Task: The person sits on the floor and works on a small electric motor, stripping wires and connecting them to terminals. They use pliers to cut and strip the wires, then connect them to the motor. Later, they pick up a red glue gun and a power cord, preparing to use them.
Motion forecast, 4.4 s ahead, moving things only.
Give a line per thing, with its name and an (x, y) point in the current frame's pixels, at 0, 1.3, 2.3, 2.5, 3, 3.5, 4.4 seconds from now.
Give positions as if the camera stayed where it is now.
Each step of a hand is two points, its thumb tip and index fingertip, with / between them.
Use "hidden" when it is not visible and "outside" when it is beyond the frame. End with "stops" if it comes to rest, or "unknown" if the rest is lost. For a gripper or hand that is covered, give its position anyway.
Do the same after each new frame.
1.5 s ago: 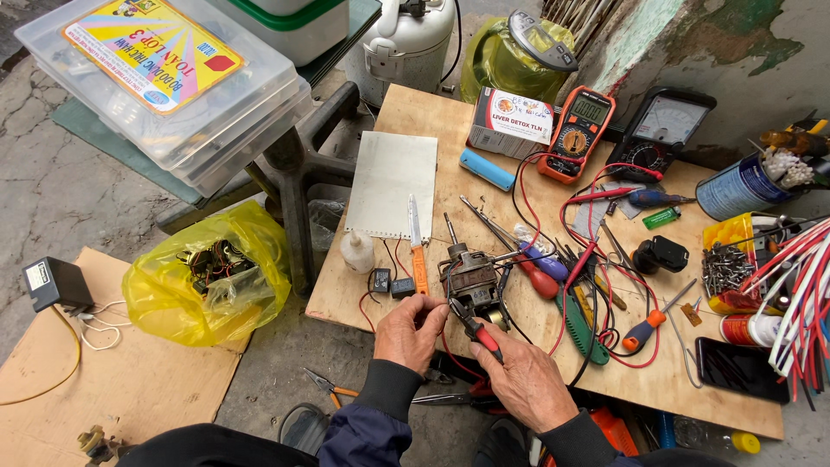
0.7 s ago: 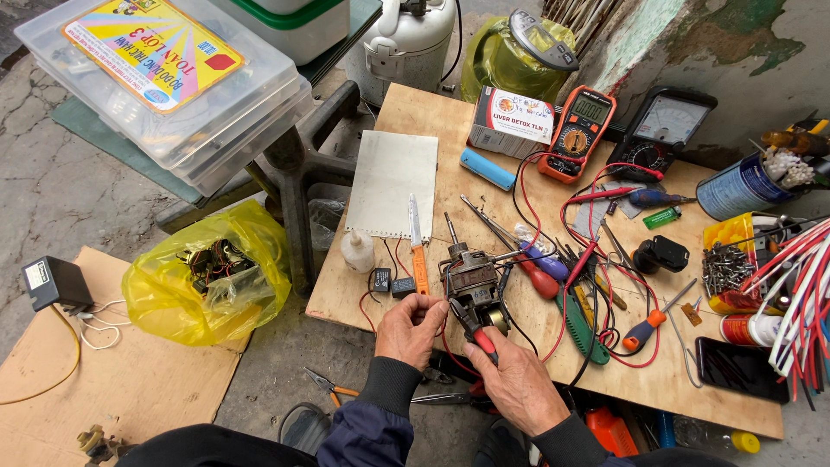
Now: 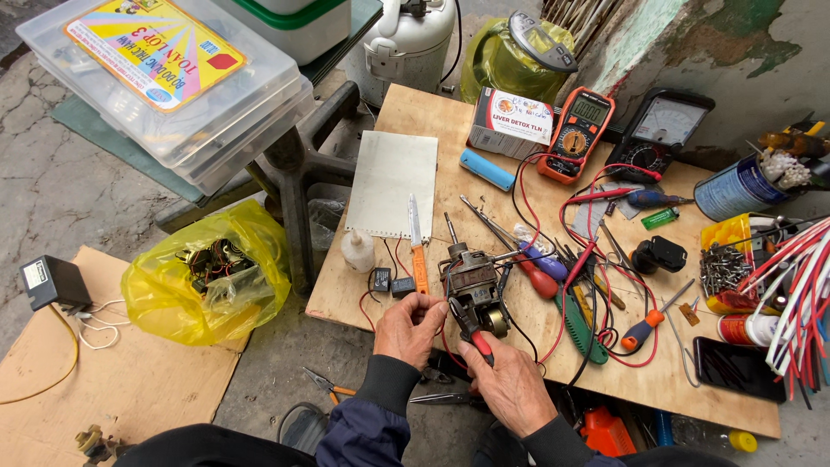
red-handled cutting pliers: (475, 335) (474, 334) (476, 338) (476, 335) (477, 337) (477, 335) (541, 314)
right hand: (463, 352)/(473, 371) (469, 356)/(473, 335) (457, 348)/(474, 369) (471, 352)/(490, 350) (460, 351)/(467, 376) (463, 352)/(477, 374) (532, 330)/(559, 321)

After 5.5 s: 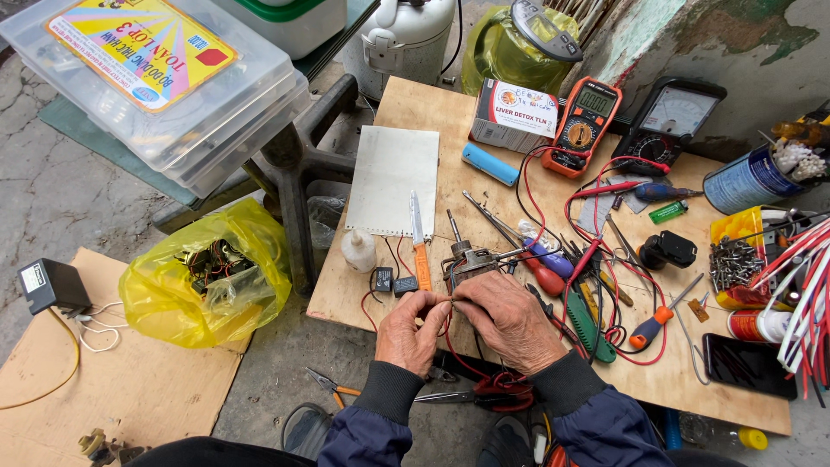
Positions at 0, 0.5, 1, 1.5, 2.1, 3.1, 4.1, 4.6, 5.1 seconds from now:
left hand: (446, 313)/(448, 317) (445, 312)/(448, 315) (446, 310)/(447, 306) (444, 311)/(436, 305) (435, 291)/(421, 282) (431, 306)/(417, 291) (417, 310)/(405, 296) (420, 313)/(407, 298) (439, 312)/(429, 293)
right hand: (457, 310)/(458, 305) (457, 306)/(465, 315) outside/(823, 405) outside outside outside outside outside outside

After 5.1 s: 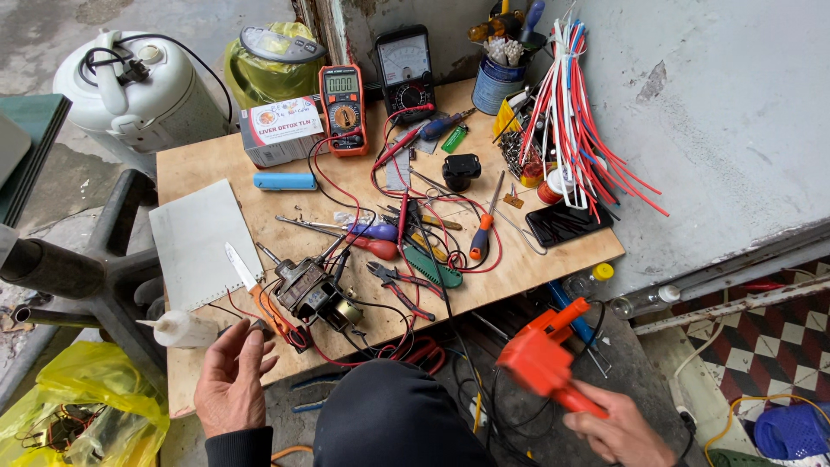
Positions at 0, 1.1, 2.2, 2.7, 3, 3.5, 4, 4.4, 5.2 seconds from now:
red soldering gun with vents: (545, 367) (367, 296) hidden hidden outside (42, 125) (192, 212) (198, 205) (82, 266)
black power cord with plug: (519, 418) hidden hidden hidden (349, 372) (328, 304) (440, 291) (397, 195) (277, 73)
left hand: (256, 342)/(247, 331) (471, 313)/(439, 252) unknown
right hand: (567, 426)/(553, 386) (496, 386)/(532, 296) unknown

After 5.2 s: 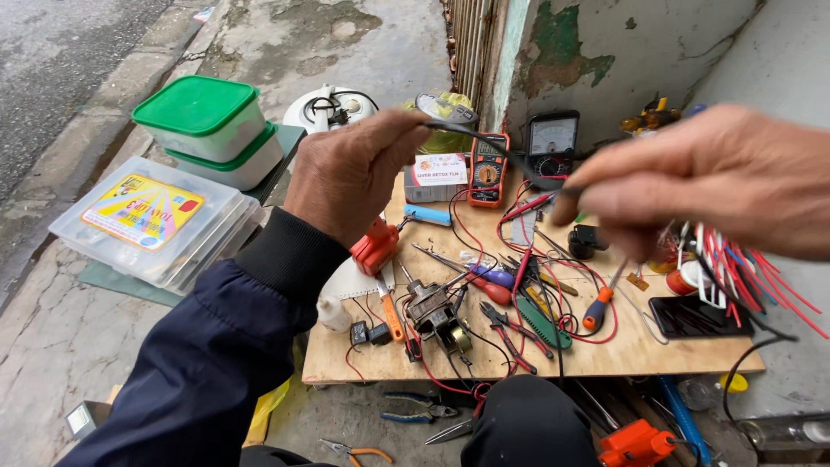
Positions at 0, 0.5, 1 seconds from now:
black power cord with plug: (506, 152) (561, 47) (543, 132)
left hand: (424, 141)/(430, 131) (502, 161)/(487, 123) (494, 146)/(502, 125)
right hand: (591, 213)/(556, 246) (632, 44)/(646, 79) (578, 196)/(584, 213)

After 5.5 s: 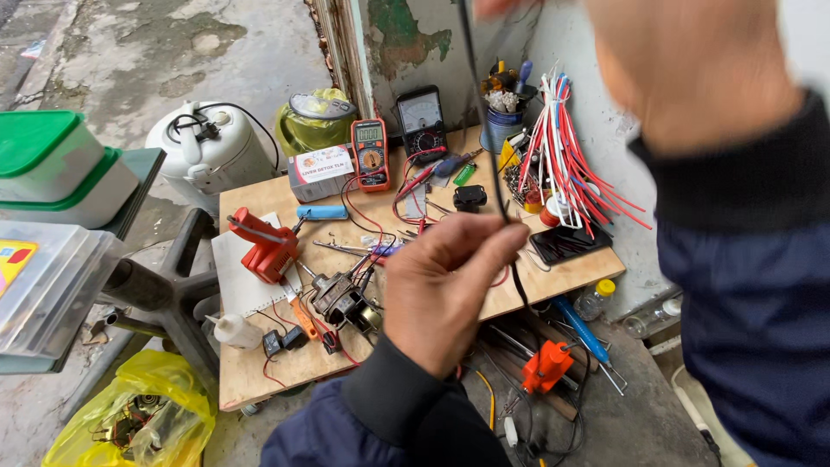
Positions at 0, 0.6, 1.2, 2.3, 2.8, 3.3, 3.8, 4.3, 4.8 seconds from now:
black power cord with plug: (494, 182) (468, 282) (498, 330) (537, 326) (648, 244) (648, 261) (632, 272) (613, 278) (596, 290)
white extension socket: (511, 432) (511, 432) (511, 432) (585, 370) (600, 402) (605, 418) (605, 422) (592, 424) (586, 428)
left hand: (522, 244)/(517, 236) (409, 160)/(411, 158) (496, 288)/(491, 246) (590, 386)/(597, 395) (613, 412)/(610, 394) (623, 428)/(615, 414) (625, 427)/(619, 416) (611, 427)/(605, 422) (608, 426)/(602, 419)
right hand: (550, 21)/(491, 14) (577, 431)/(550, 421) outside (600, 407)/(607, 436) (699, 299)/(658, 323) (691, 288)/(657, 317) (673, 297)/(637, 327) (655, 311)/(624, 335) (630, 322)/(609, 344)

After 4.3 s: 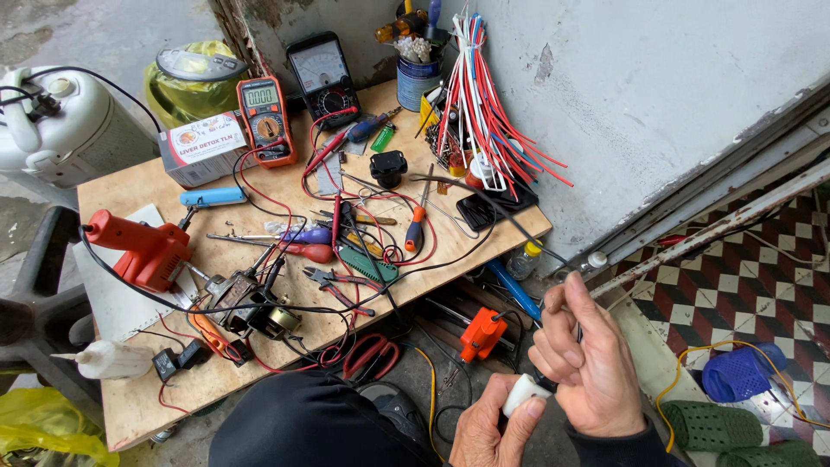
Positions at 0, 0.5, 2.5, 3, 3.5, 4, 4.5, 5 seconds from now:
red soldering gun with vents: (144, 249) (144, 249) (97, 219) outside (312, 37) (329, 52) (252, 81) (292, 104)
black power cord with plug: (538, 243) (523, 256) (360, 265) hidden hidden hidden hidden hidden
left hand: (540, 407)/(534, 399) (535, 409)/(530, 399) (116, 210)/(112, 237) (214, 184)/(262, 168) (347, 395)/(347, 325) (169, 395)/(171, 359) (198, 227)/(176, 193) (220, 181)/(196, 128)
right hand: (577, 282)/(547, 311) (554, 294)/(534, 321) unknown

